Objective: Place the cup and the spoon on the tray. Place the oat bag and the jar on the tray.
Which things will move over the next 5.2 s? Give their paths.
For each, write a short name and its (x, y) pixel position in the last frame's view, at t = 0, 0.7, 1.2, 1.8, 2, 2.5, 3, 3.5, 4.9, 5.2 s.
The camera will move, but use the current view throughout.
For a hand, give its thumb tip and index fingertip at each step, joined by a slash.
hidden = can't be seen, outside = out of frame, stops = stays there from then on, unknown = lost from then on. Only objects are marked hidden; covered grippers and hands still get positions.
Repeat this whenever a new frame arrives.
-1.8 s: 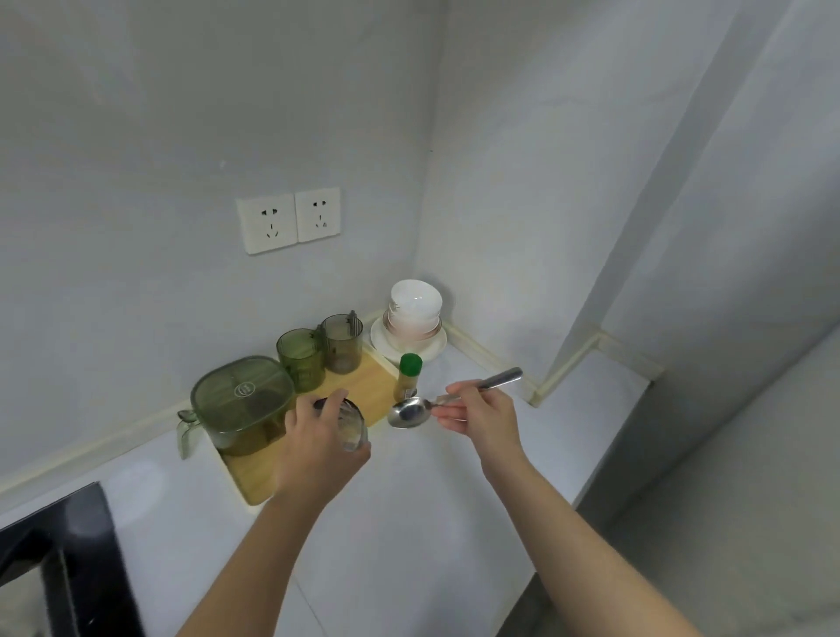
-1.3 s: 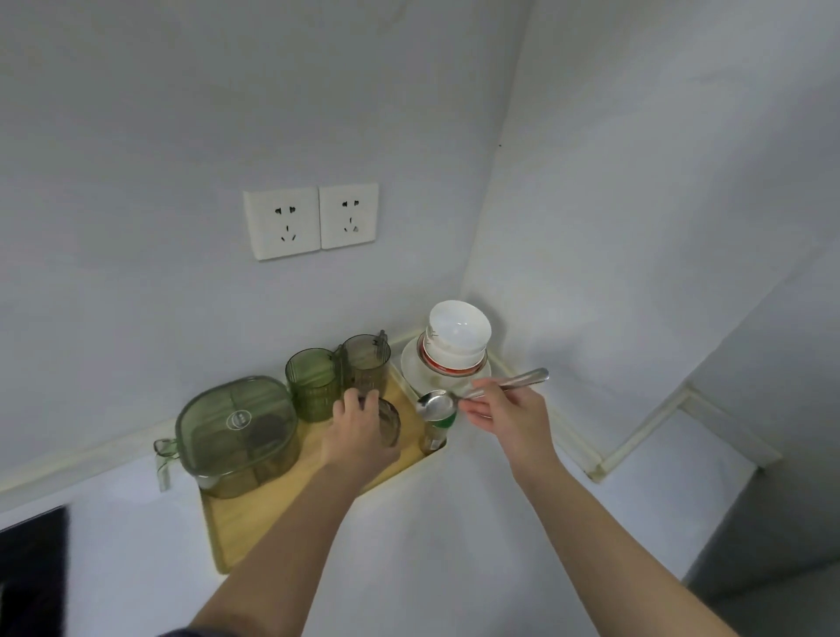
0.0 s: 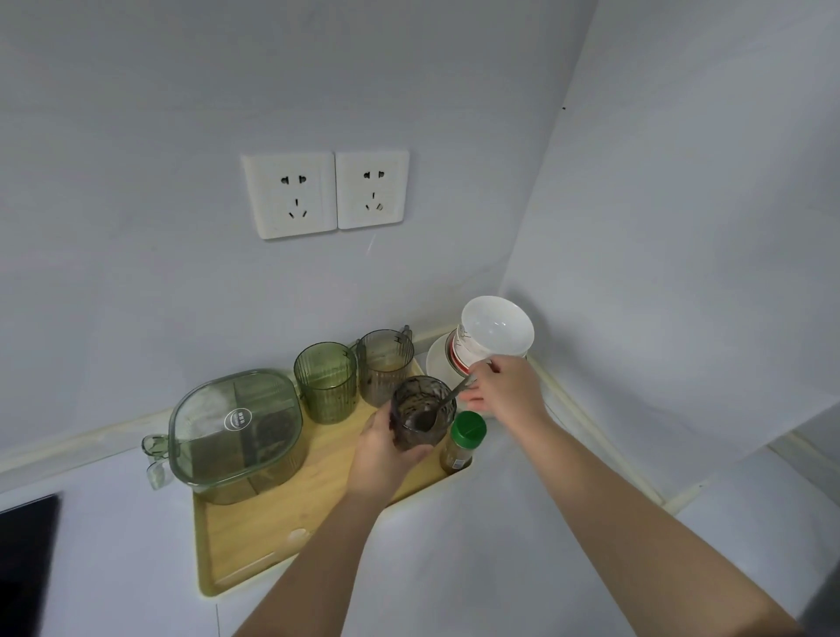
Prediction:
left hand: (432, 446)/(401, 399) (431, 444)/(400, 407) (353, 542)/(349, 500) unknown
right hand: (480, 376)/(480, 387) (483, 373)/(477, 378) (508, 418)/(500, 404) unknown

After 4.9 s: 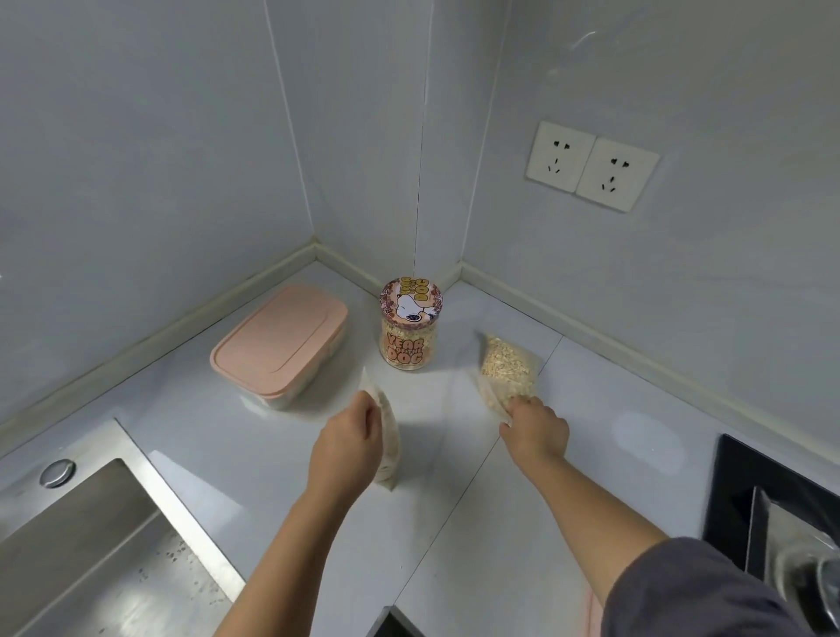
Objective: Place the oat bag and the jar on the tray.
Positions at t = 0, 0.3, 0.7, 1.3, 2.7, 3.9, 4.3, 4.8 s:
clear zip bag of oats: (383, 433) (388, 432) (397, 443) (427, 483) (422, 489) (420, 514) (402, 522) (401, 523)
clear zip bag of oats: (507, 373) (505, 370) (487, 415) (464, 467) (464, 490) (449, 472) (424, 465) (425, 465)
left hand: (365, 412)/(365, 428) (374, 408)/(371, 424) (382, 403)/(382, 421) (415, 461)/(414, 479) (401, 459)/(425, 448) (409, 472)/(402, 475) (382, 487)/(383, 483) (406, 484)/(387, 487)
right hand: (507, 419)/(513, 407) (517, 412)/(508, 403) (524, 367)/(531, 379) (485, 446)/(497, 471) (453, 509)/(470, 516) (474, 495)/(487, 467) (467, 486)/(460, 480) (437, 495)/(436, 472)

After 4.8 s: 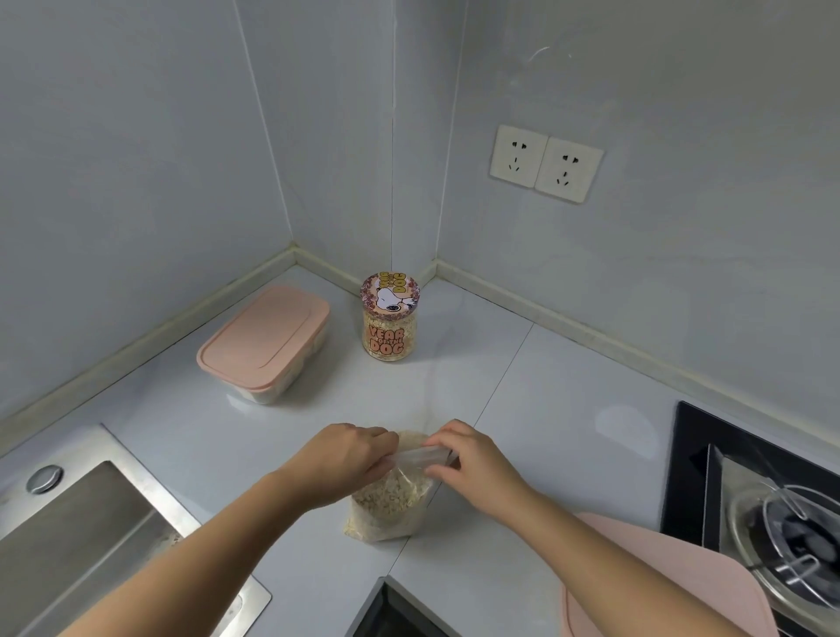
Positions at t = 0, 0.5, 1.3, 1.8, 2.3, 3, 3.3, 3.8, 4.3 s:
clear zip bag of oats: (391, 496) (389, 499) (393, 518) (403, 526) (251, 602) outside outside outside outside
clear zip bag of oats: (411, 443) (404, 444) (399, 456) (418, 462) hidden hidden hidden hidden outside
white dish soap bottle with green cap: hidden hidden hidden outside outside outside outside (81, 534) outside
left hand: (394, 455)/(376, 459) (388, 465)/(366, 457) (391, 468)/(362, 473) (410, 482)/(387, 480) (228, 525)/(174, 565) outside outside outside outside
right hand: (423, 464)/(421, 445) (423, 452)/(432, 457) (420, 470)/(434, 472) (439, 460)/(439, 458) (325, 449)/(317, 459) outside outside outside/(47, 506) outside

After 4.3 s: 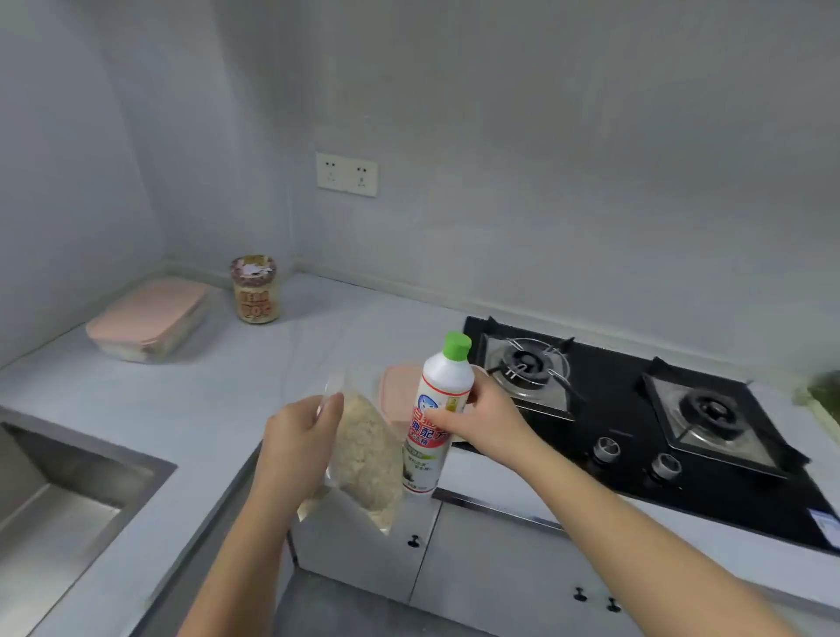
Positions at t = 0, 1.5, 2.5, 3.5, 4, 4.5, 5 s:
clear zip bag of oats: (364, 460) outside outside outside outside outside outside
clear zip bag of oats: (315, 496) outside hidden outside outside outside outside
white dish soap bottle with green cap: (436, 415) outside outside outside stops
left hand: (336, 391)/(312, 425) outside outside outside outside outside outside
right hand: (427, 416)/(439, 381) outside outside outside outside outside outside

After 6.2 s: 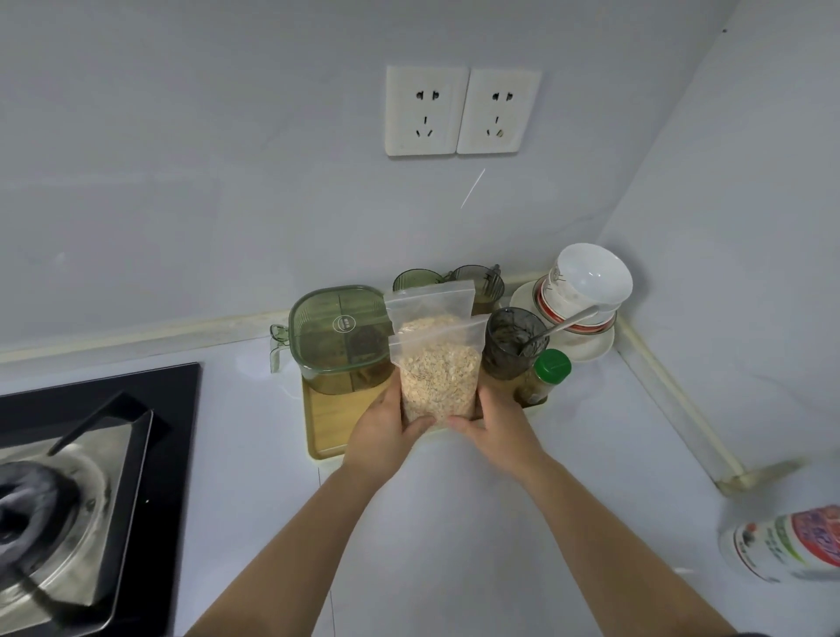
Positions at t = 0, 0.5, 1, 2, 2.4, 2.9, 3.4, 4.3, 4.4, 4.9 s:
left hand: (434, 414)/(407, 365) (215, 616)/(235, 594) unknown
right hand: (440, 414)/(460, 378) (316, 568)/(309, 534) unknown

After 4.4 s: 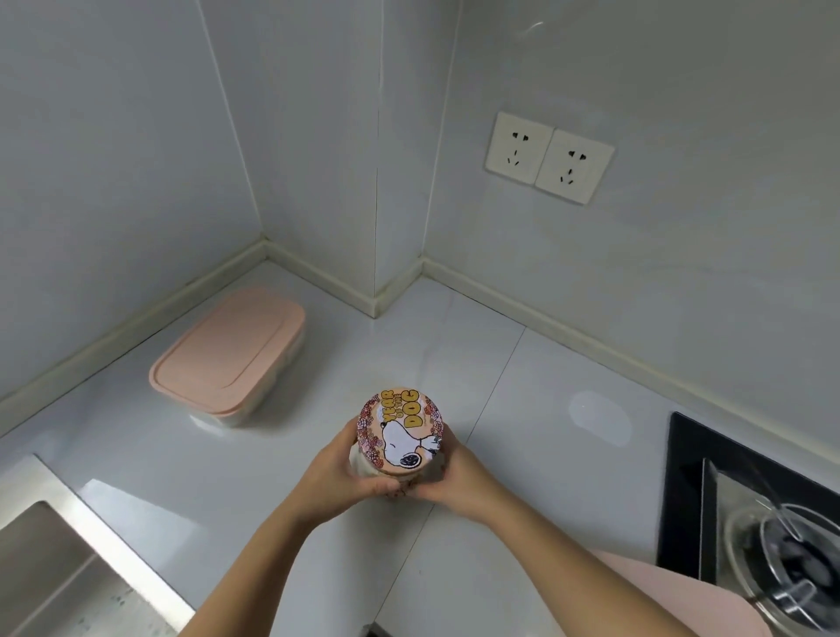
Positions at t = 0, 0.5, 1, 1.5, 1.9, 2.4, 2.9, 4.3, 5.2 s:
Snoopy glass jar of oats: (399, 443) (436, 462) (556, 565) outside outside outside outside outside outside
left hand: (403, 484)/(385, 414) (447, 447)/(427, 424) (587, 535)/(567, 518) outside unknown
right hand: (398, 495)/(409, 422) (447, 465)/(452, 433) (602, 580)/(602, 540) outside unknown

